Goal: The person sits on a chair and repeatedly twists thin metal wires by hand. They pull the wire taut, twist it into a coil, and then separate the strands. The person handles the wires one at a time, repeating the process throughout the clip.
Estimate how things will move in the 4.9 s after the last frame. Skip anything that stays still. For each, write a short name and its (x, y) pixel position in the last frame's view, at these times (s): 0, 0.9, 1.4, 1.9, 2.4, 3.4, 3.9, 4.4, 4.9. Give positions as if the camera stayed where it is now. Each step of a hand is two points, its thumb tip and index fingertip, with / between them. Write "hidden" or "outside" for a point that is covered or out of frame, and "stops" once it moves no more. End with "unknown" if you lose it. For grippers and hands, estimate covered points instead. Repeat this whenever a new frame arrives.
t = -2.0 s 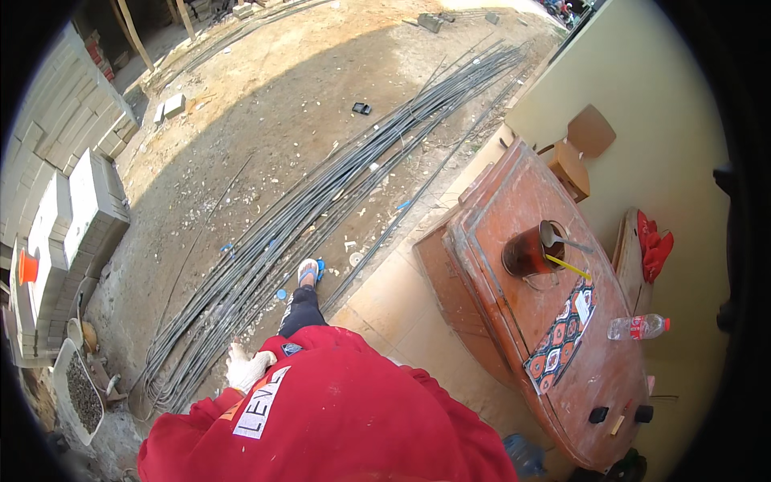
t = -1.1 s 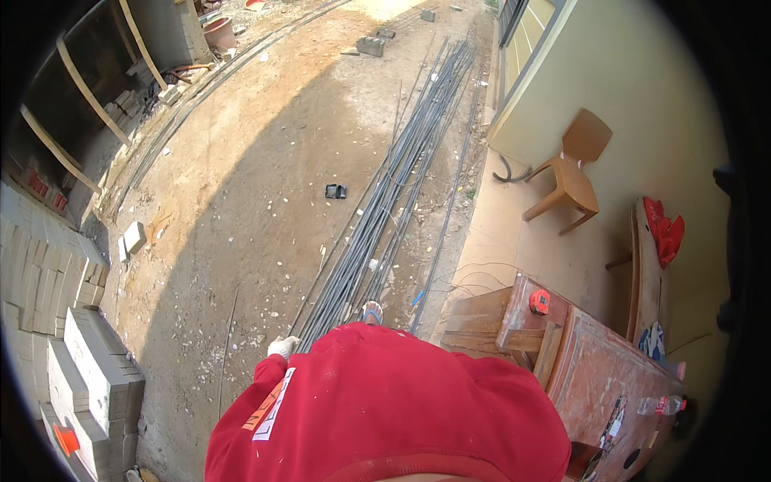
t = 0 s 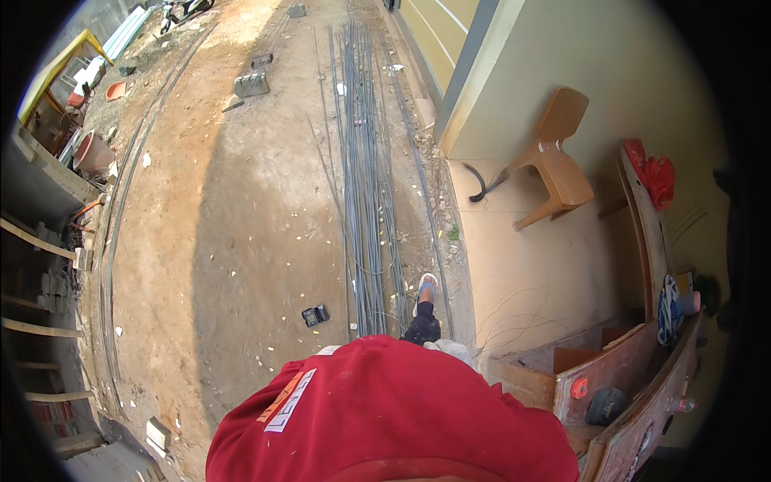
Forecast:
left hand: (345, 340)/(345, 340) (429, 198)/(417, 199) (424, 196)/(423, 202) (447, 205)/(438, 214) (492, 235)/(492, 239) (445, 277)/(439, 276) (453, 291)/(446, 286) (467, 270)/(463, 267) (464, 268)/(461, 268)
right hand: (430, 372)/(433, 368) (482, 204)/(486, 205) (472, 176)/(467, 178) (464, 200)/(463, 201) (513, 217)/(513, 218) (470, 205)/(458, 200) (479, 185)/(480, 187) (488, 189)/(489, 190) (473, 200)/(469, 196)

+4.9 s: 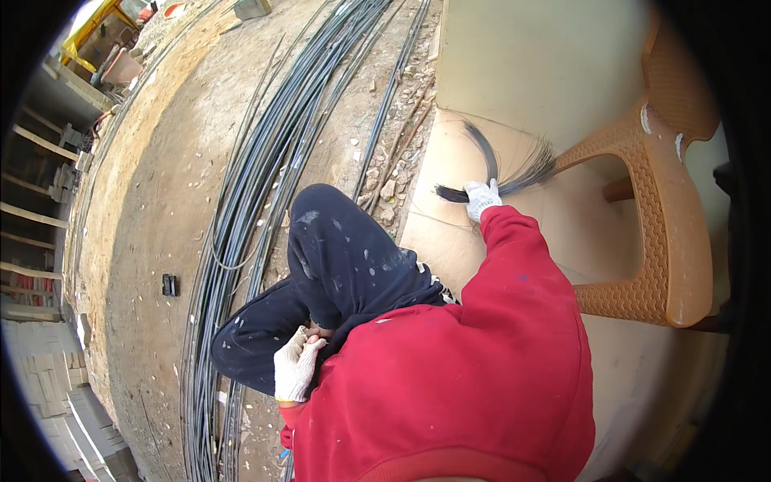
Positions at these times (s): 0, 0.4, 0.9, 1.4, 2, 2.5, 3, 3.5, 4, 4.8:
folded bundle of thin dark wires: (494, 188) (435, 219) (337, 214) (338, 221) (354, 197) (361, 187) (389, 173) (356, 177) (355, 180) (401, 176)
left hand: (317, 340)/(317, 333) (305, 275)/(309, 264) (303, 277)/(319, 265) (316, 280)/(322, 261) (295, 243)/(286, 232) (223, 299)/(229, 298) (251, 293)/(223, 316) (289, 261)/(308, 262) (295, 267)/(308, 264) (290, 275)/(297, 282)
right hand: (470, 200)/(465, 190) (402, 218)/(398, 197) (337, 262)/(307, 258) (426, 168)/(414, 180) (349, 191)/(336, 184) (355, 176)/(344, 185) (382, 160)/(370, 169) (354, 168)/(341, 177) (360, 167)/(347, 178) (392, 163)/(382, 170)

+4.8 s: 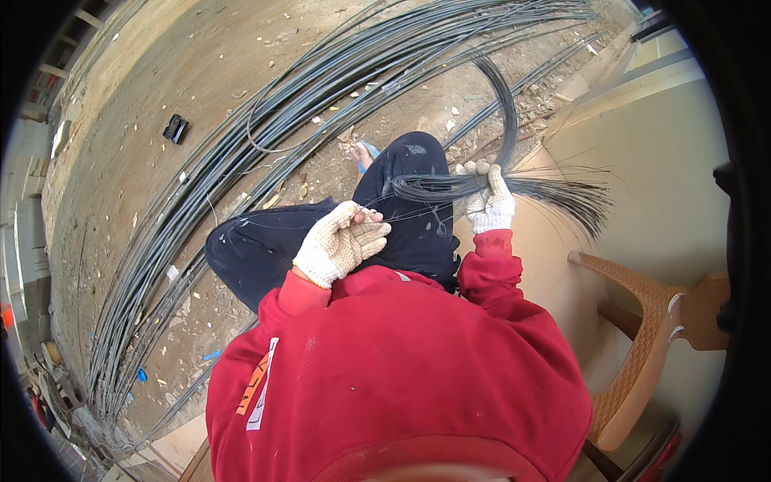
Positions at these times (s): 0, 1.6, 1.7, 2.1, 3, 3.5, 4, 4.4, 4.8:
folded bundle of thin dark wires: (494, 183) hidden hidden (533, 247) stops
single thin metal wire strand: (376, 221) (248, 218) (257, 217) (298, 278) (297, 235) (308, 257) (323, 235) (324, 229) (368, 239)
left hand: (350, 209)/(355, 220) (230, 251)/(221, 225) (230, 254)/(218, 232) (225, 322)/(217, 306) (280, 209)/(283, 200) (288, 221)/(284, 182) (332, 197)/(329, 194) (319, 246)/(331, 247) (360, 260)/(371, 255)
right hand: (498, 169)/(486, 168) (333, 201)/(304, 194) (336, 202)/(310, 196) (337, 250)/(331, 247) (322, 269)/(309, 269) (340, 281)/(322, 282) (344, 253)/(327, 249) (347, 214)/(330, 205) (374, 199)/(358, 191)

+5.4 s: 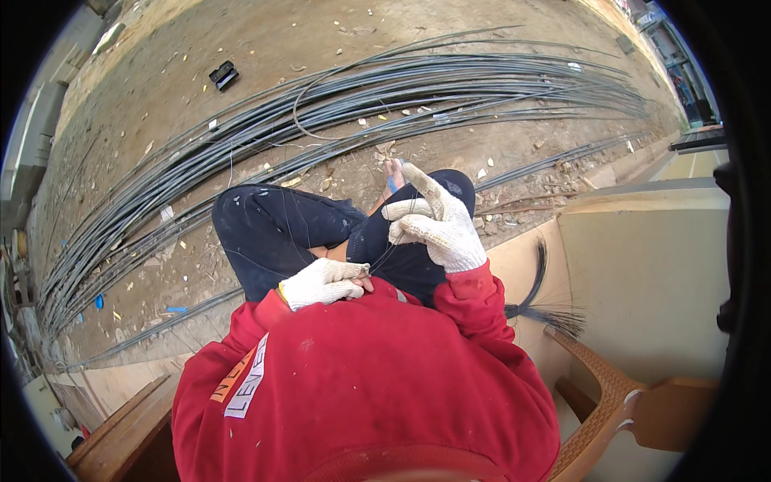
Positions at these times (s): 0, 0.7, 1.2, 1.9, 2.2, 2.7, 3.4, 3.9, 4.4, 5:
single thin metal wire strand: (379, 259) (373, 237) (378, 248) (372, 237) (372, 235) (371, 235) (357, 261) (351, 254) (346, 240) (354, 243)
left hand: (360, 287)/(369, 289) (375, 256)/(383, 260) (367, 267)/(379, 256) (369, 260)/(377, 246) (369, 251)/(378, 244) (367, 254)/(378, 252) (318, 278)/(321, 254) (315, 296)/(327, 285) (344, 259)/(354, 251) (351, 262)/(362, 244)
right hand: (412, 220)/(407, 174) (381, 224)/(405, 165) (396, 225)/(402, 179) (384, 232)/(384, 192) (384, 226)/(387, 191) (383, 227)/(388, 196) (446, 197)/(438, 188) (406, 129)/(392, 132) (362, 219)/(354, 218) (356, 225)/(362, 196)

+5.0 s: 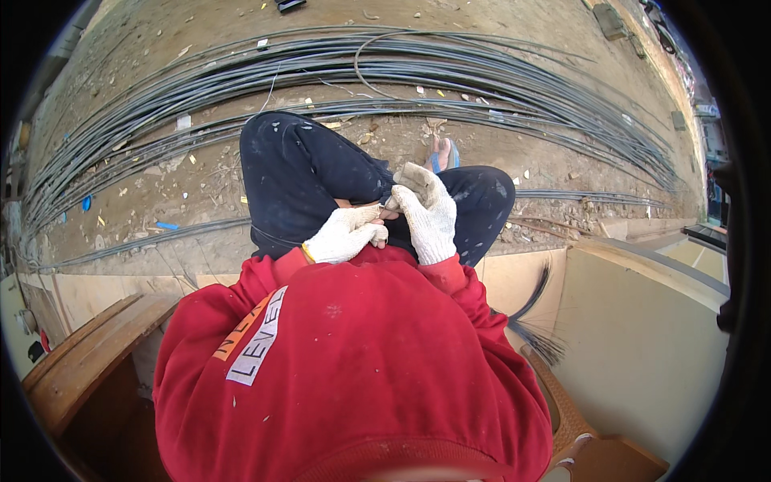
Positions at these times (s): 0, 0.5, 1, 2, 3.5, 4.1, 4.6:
single thin metal wire strand: (388, 208) (392, 214) (394, 214) (402, 217) (413, 227) (405, 226) (406, 225)
left hand: (379, 226)/(394, 212) (385, 231)/(401, 220) (389, 229)/(397, 231) (391, 239)/(395, 234) (392, 245)/(396, 240) (386, 242)/(390, 236) (389, 242)/(392, 235)
right hand: (399, 191)/(412, 164) (400, 192)/(402, 175) (403, 193)/(400, 179) (417, 195)/(432, 162) (452, 186)/(452, 167) (442, 181)/(453, 161) (445, 172)/(452, 154)

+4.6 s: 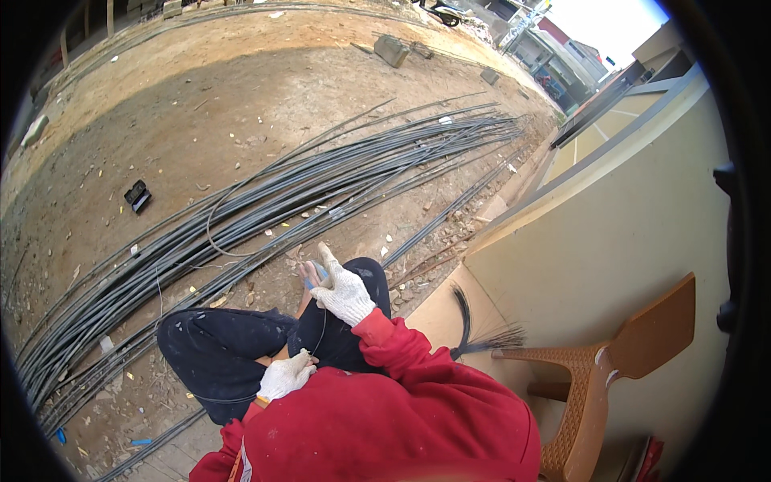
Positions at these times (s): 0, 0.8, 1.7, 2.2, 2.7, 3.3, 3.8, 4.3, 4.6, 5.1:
single thin metal wire strand: (317, 347) (317, 349) (325, 346) (326, 345) (328, 348) stops
right hand: (317, 291)/(314, 273) (318, 283)/(316, 261) (329, 269)/(328, 256) (330, 262)/(327, 250) (339, 262)/(342, 251) (347, 258)/(347, 237) (351, 256)/(347, 246) (361, 250)/(365, 237) (364, 251)/(362, 239) (376, 254)/(377, 247)

